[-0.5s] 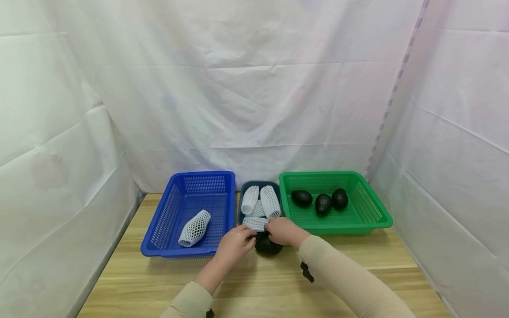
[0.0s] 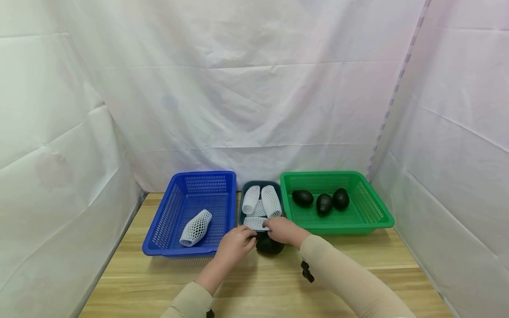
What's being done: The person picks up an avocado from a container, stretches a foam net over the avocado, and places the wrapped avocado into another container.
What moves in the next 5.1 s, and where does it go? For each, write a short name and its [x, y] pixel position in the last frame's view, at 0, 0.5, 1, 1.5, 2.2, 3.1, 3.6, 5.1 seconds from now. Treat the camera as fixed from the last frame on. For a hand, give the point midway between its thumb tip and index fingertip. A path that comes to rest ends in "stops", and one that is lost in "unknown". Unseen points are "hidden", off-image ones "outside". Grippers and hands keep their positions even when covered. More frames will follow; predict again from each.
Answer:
dark avocado: [270, 246] [270, 246] [270, 246] [270, 246] [270, 246] [268, 246] [273, 239] [268, 229]
white foam net sleeve: [259, 224] [258, 219] [257, 228] [256, 230] [247, 223] [244, 230] [242, 232] [247, 233]
left hand: [256, 240] [253, 233] [256, 230] [256, 232] [242, 225] [237, 230] [235, 232] [246, 233]
right hand: [266, 231] [269, 220] [269, 229] [265, 237] [274, 240] [271, 247] [274, 240] [268, 231]

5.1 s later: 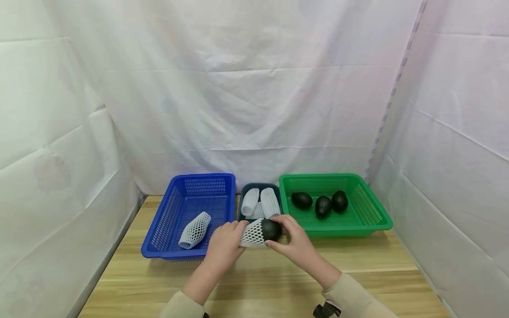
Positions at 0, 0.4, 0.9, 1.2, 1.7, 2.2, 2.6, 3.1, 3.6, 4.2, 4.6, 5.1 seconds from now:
dark avocado: [267, 231] [263, 232] [259, 234] [258, 235] [257, 236] [258, 237] [263, 237] [263, 228] [260, 222] stops
white foam net sleeve: [247, 234] [243, 233] [243, 234] [245, 235] [249, 236] [251, 237] [256, 237] [259, 228] [256, 221] [252, 217] [256, 216] [259, 220]
left hand: [245, 234] [248, 236] [249, 236] [252, 235] [256, 235] [258, 237] [264, 238] [251, 227] [250, 229] [249, 221] [251, 223] [246, 223]
right hand: [267, 232] [267, 232] [267, 235] [265, 237] [263, 238] [263, 235] [259, 235] [269, 230] [271, 230] [267, 229] [270, 227] [274, 224]

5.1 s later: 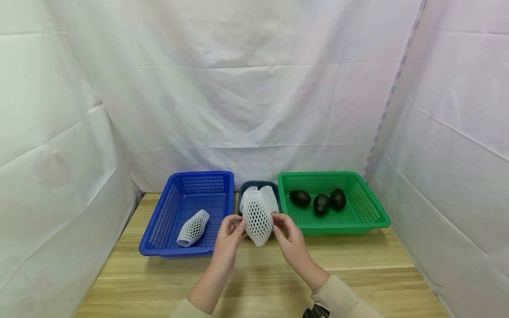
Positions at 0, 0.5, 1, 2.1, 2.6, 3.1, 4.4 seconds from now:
dark avocado: [257, 219] [250, 219] [231, 221] [212, 224] [213, 228] [213, 233] hidden
white foam net sleeve: [257, 218] [249, 217] [230, 220] [212, 222] [214, 226] [214, 232] [213, 230]
left hand: [244, 221] [235, 221] [224, 221] [207, 224] [206, 232] [206, 231] [245, 223]
right hand: [272, 222] [261, 224] [238, 233] [222, 253] [221, 252] [222, 252] [281, 212]

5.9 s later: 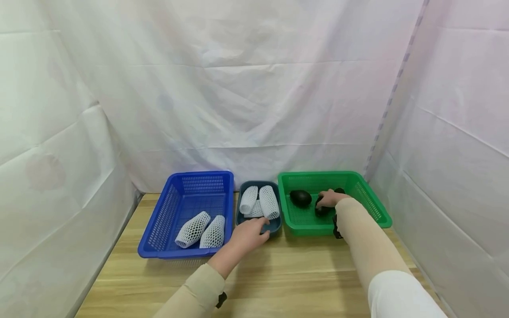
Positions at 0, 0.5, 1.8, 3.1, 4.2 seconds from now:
dark avocado: [321, 206] [320, 214] [295, 213] [268, 249] [262, 248]
left hand: [269, 231] [270, 233] [265, 229] [255, 252] [248, 250]
right hand: [320, 202] [322, 212] [293, 212] [278, 249] [272, 249]

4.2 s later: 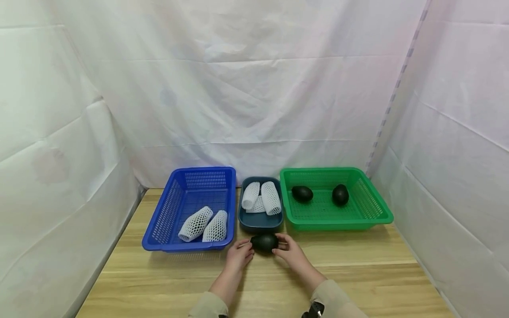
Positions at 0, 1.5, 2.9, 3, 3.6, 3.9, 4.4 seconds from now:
white foam net sleeve: [270, 198] [270, 198] [270, 197] [269, 197] [268, 212] [265, 215] [261, 225]
left hand: [250, 245] [257, 242] [258, 239] [258, 239] [257, 233] [255, 228] [258, 232]
right hand: [273, 244] [273, 245] [277, 212] [278, 211] [278, 207] [279, 211] [272, 220]

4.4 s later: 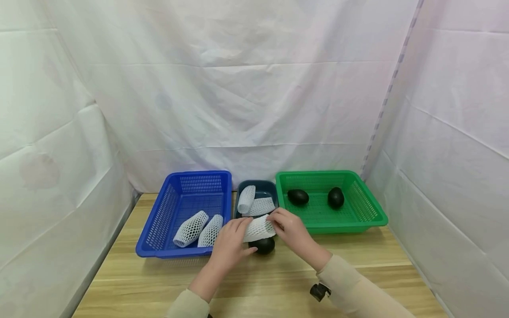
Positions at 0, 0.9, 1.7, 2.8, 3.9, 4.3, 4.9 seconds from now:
dark avocado: [263, 246] [263, 246] [265, 244] [275, 231] [260, 236] [256, 238] [254, 242]
white foam net sleeve: [258, 229] [249, 235] [244, 237] [238, 237] [244, 239] [244, 239] [248, 242]
left hand: [254, 235] [244, 238] [238, 239] [232, 238] [249, 240] [250, 240] [257, 241]
right hand: [268, 224] [271, 236] [263, 245] [280, 229] [262, 237] [263, 239] [256, 245]

